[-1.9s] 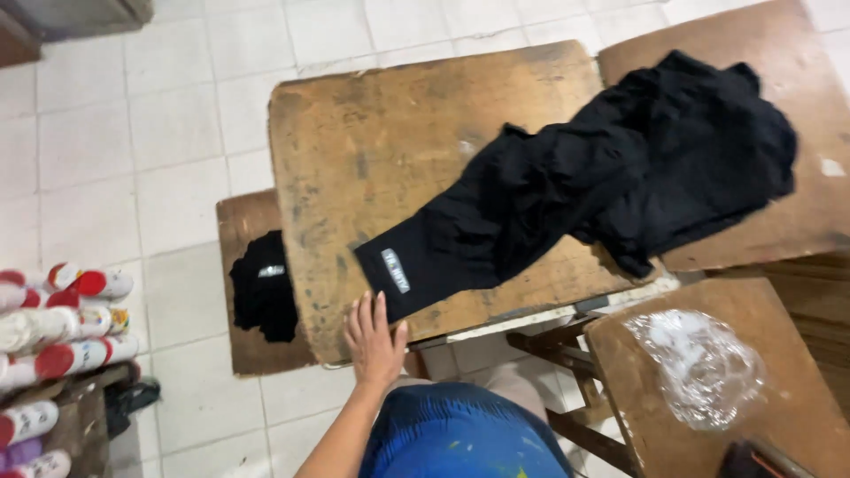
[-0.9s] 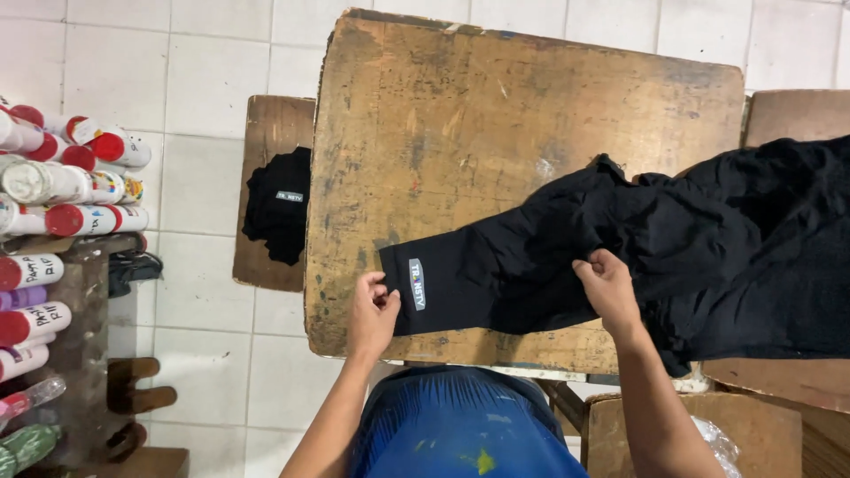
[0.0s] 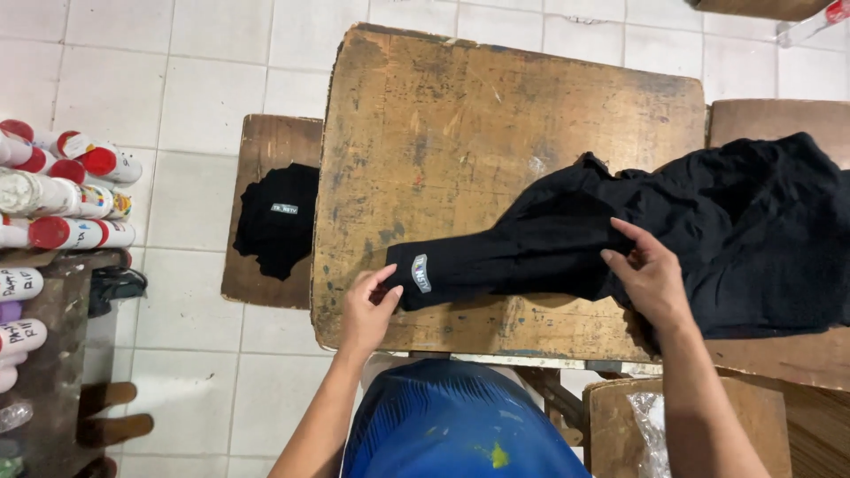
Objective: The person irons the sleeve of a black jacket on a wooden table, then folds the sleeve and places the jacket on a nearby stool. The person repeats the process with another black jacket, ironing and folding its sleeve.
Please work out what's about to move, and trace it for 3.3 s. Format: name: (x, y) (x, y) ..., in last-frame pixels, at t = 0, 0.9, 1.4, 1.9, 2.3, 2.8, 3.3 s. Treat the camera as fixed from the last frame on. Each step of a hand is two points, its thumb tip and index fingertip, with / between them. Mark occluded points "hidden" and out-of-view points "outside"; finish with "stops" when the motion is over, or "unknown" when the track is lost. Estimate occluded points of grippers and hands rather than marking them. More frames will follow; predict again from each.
black shirt with a white sleeve label: (598, 232) outside hidden outside (112, 174) (145, 165) (112, 176)
left hand: (397, 290)/(394, 267) outside/(209, 459) unknown

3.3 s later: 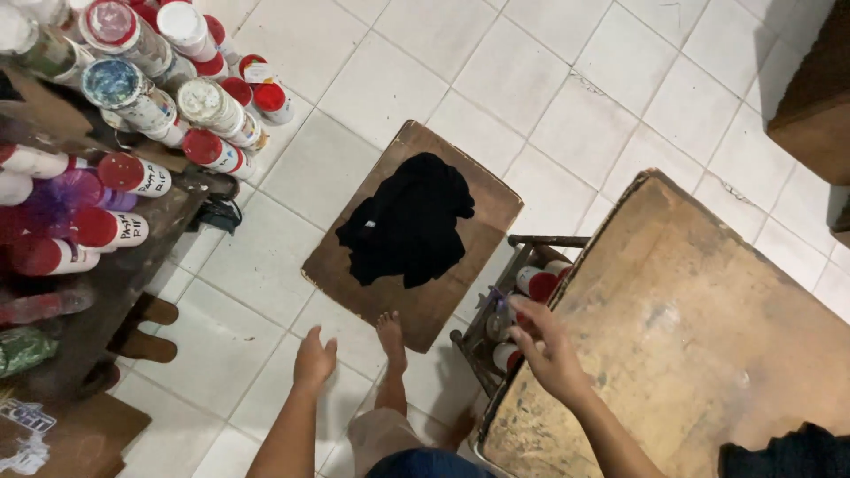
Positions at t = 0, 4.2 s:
plain black shirt: (790, 457) outside
left hand: (334, 336)/(318, 325) (589, 458)/(574, 462)
right hand: (511, 328)/(506, 300) outside

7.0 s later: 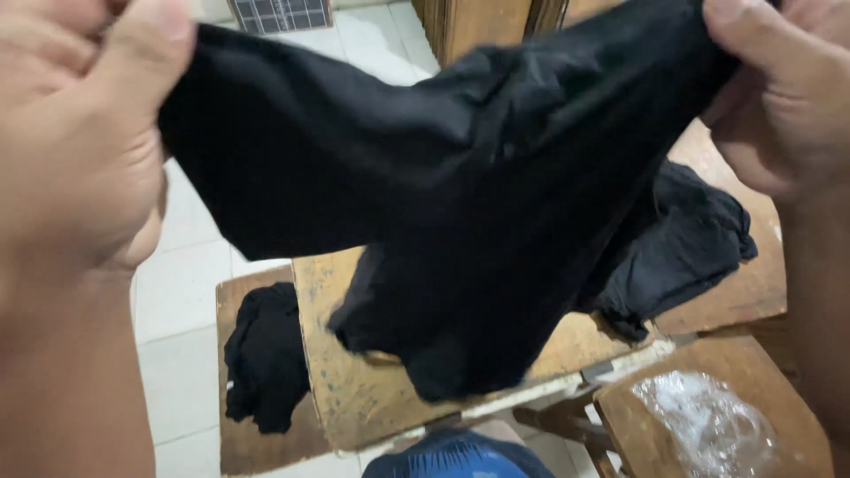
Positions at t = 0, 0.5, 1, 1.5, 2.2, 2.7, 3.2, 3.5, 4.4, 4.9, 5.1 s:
plain black shirt: (478, 206) (456, 145) (475, 83) (464, 254) (465, 248) (464, 248) (462, 253) (461, 248) stops
left hand: outside/(181, 0) outside (289, 174)/(304, 162) (391, 373)/(383, 351) (397, 332)/(380, 322) (391, 318)/(380, 310) (377, 316)/(375, 319) (373, 308)/(372, 317) (387, 365)/(368, 349) (398, 369)/(395, 339) (448, 375)/(446, 333)

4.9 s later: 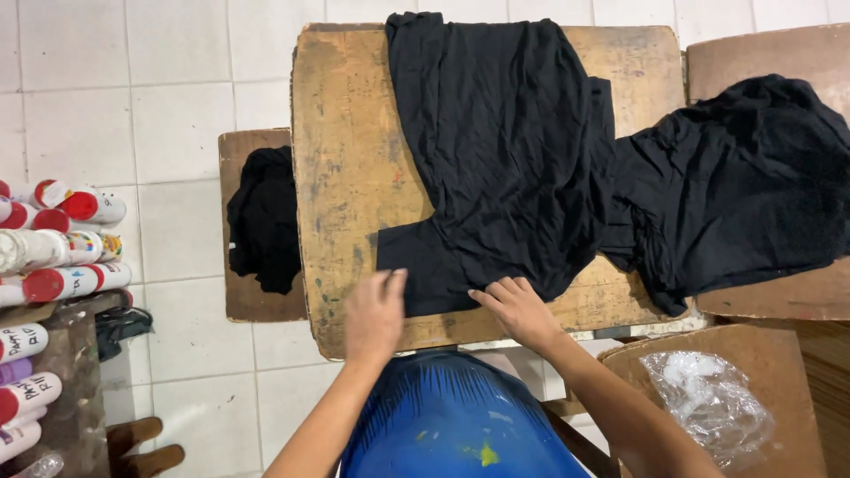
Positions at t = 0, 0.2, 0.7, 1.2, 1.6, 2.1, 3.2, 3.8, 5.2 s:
clothes iron: hidden hidden hidden hidden hidden hidden outside outside (416, 301)
left hand: (401, 302)/(403, 271) (454, 316)/(462, 273) (447, 346)/(471, 312) (462, 341)/(480, 302) (450, 285)/(448, 241) (429, 294)/(412, 233) (447, 363)/(461, 317) (446, 436)/(446, 407) (351, 307)/(347, 269)
right hand: (486, 305)/(479, 299) (490, 306)/(484, 303) (504, 308)/(494, 303) (496, 312)/(493, 308) (468, 317)/(458, 286) (413, 276)/(415, 232) unknown

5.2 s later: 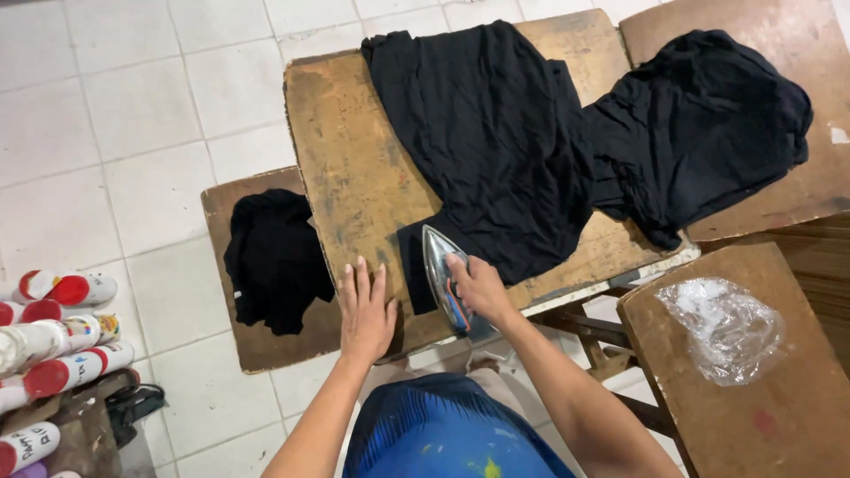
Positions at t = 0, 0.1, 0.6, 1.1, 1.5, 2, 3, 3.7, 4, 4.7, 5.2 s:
clothes iron: (452, 281) (443, 276) (435, 266) (460, 268) (467, 275) (443, 276) (467, 325) (761, 462) outside (816, 439) (818, 436)
left hand: (393, 300)/(381, 266) (391, 292)/(381, 257) (415, 291)/(405, 254) (414, 290)/(405, 253) (415, 290)/(406, 253) (412, 289)/(403, 253) (410, 289)/(400, 257) (430, 442)/(426, 450) (432, 409)/(416, 398) (470, 385)/(468, 372) (424, 301)/(401, 288)
right hand: (451, 256)/(455, 280) (443, 251)/(449, 278) (433, 257)/(450, 277) (459, 263)/(478, 280) (469, 265)/(484, 285) (437, 273)/(456, 292) (462, 316)/(482, 328) (800, 449)/(774, 471) outside (810, 458)/(772, 457) (726, 447)/(734, 468)

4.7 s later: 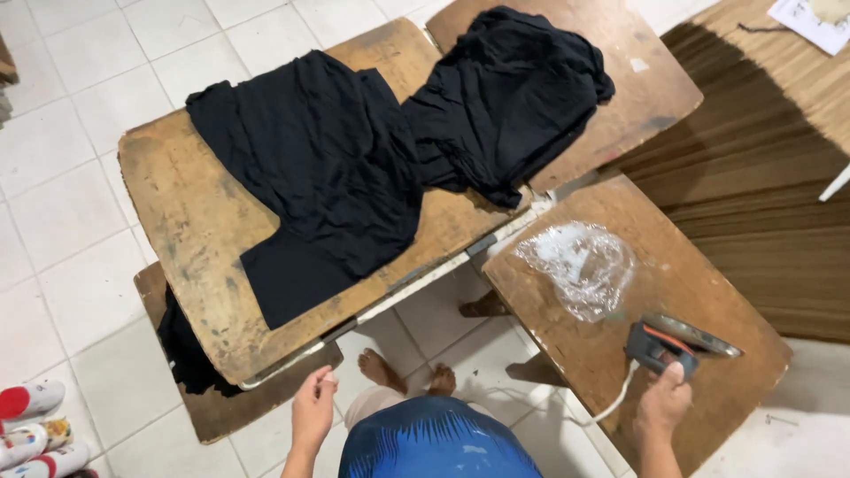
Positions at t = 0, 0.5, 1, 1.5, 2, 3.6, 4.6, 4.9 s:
plain black shirt: (316, 179) (316, 179) (316, 179) (320, 169) (289, 132) (342, 129) (413, 23) hidden
left hand: (327, 379)/(332, 369) (258, 309)/(242, 303) (269, 309)/(269, 313) (277, 288)/(274, 306) (167, 186)/(182, 196) (82, 152)/(110, 124) outside unknown
right hand: (681, 367)/(658, 377) (601, 378)/(608, 396) (417, 214)/(435, 208) (408, 207)/(416, 213) (354, 73)/(354, 69) (395, 78)/(427, 74) (413, 6)/(450, 8) unknown

